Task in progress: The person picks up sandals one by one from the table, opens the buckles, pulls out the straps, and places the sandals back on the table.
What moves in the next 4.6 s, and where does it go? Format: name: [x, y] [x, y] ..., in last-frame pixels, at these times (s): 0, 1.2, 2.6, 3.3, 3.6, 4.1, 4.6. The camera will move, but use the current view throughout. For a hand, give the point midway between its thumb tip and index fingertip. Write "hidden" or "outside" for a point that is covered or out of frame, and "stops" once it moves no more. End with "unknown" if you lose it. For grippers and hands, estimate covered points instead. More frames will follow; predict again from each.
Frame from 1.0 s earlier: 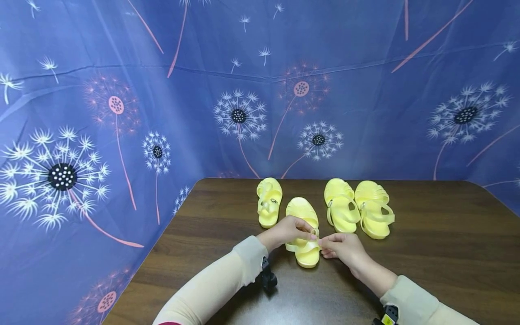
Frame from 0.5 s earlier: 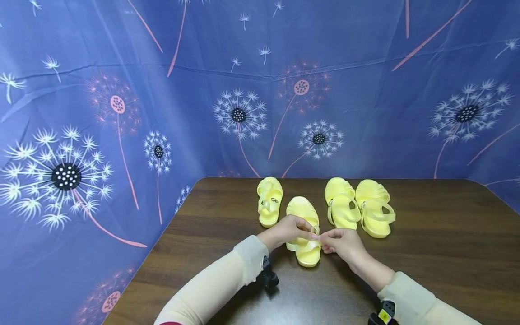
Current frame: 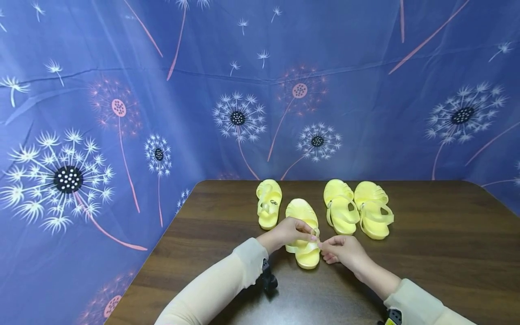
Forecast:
right hand: [325, 250] [325, 243] [322, 233] [322, 228] [320, 232] [320, 237] [317, 239]

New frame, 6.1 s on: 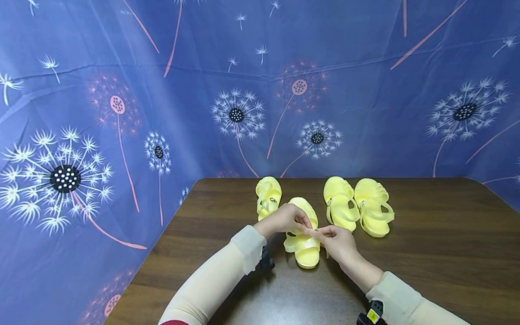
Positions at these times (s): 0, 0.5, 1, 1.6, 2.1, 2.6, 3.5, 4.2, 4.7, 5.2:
left hand: [315, 233] [309, 230] [319, 230] [316, 231] [315, 230] [310, 229] [312, 226] [324, 228] stops

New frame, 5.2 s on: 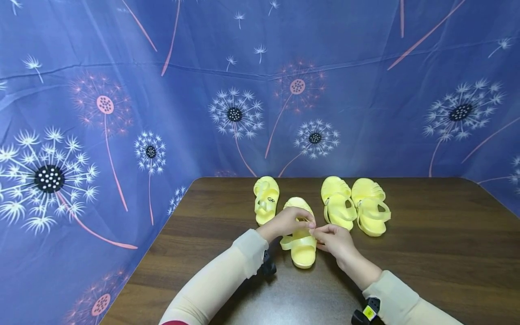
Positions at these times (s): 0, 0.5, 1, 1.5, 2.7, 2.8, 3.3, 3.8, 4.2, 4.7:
left hand: [320, 229] [320, 229] [316, 228] [314, 223] [306, 211] [305, 210] [301, 215] [293, 224] [296, 234] [299, 240]

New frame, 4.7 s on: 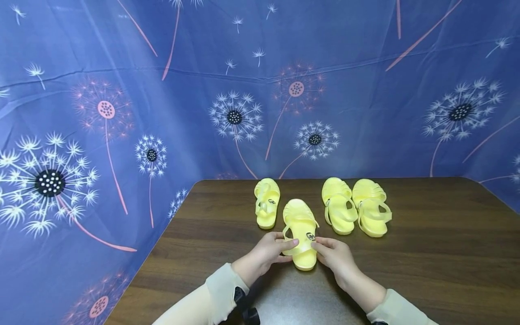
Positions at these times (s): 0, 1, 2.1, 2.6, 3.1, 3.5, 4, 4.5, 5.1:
yellow sandal: [301, 235] [301, 227] [301, 217] [301, 214] [300, 213] [300, 212] [299, 209] [299, 207] [298, 205]
left hand: [299, 241] [301, 242] [303, 233] [303, 231] [302, 225] [302, 223] [301, 220] [300, 217] [300, 214]
right hand: [320, 243] [318, 241] [316, 229] [316, 226] [316, 224] [316, 222] [313, 219] [313, 218] [312, 214]

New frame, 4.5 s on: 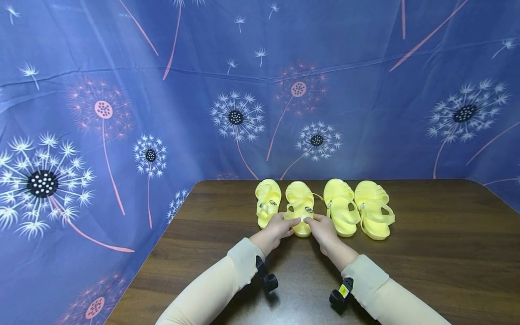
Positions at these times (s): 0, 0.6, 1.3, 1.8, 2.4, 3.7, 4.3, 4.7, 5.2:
left hand: [302, 219] [302, 216] [300, 214] [301, 206] [319, 200] [336, 212] [343, 216] stops
right hand: [315, 220] [314, 216] [315, 215] [322, 204] [338, 187] [356, 205] [355, 211] stops

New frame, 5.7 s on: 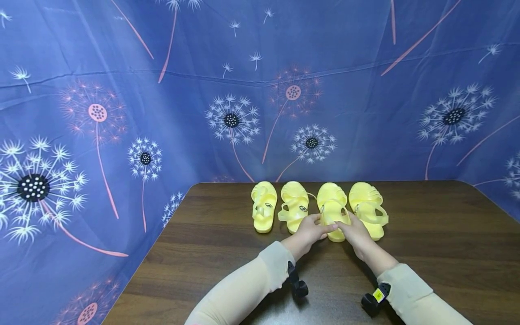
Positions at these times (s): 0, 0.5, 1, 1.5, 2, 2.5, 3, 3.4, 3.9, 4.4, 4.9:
yellow sandal: [334, 212] [334, 214] [334, 215] [334, 219] [335, 221] [336, 224] [335, 227] [337, 230] [338, 233] [339, 237] [339, 240]
left hand: [337, 222] [337, 224] [337, 226] [338, 230] [339, 233] [340, 237] [340, 239] [340, 243] [342, 247] [341, 251] [342, 255]
right hand: [348, 218] [348, 221] [348, 222] [349, 226] [350, 229] [350, 233] [351, 234] [351, 238] [352, 242] [352, 244] [353, 249]

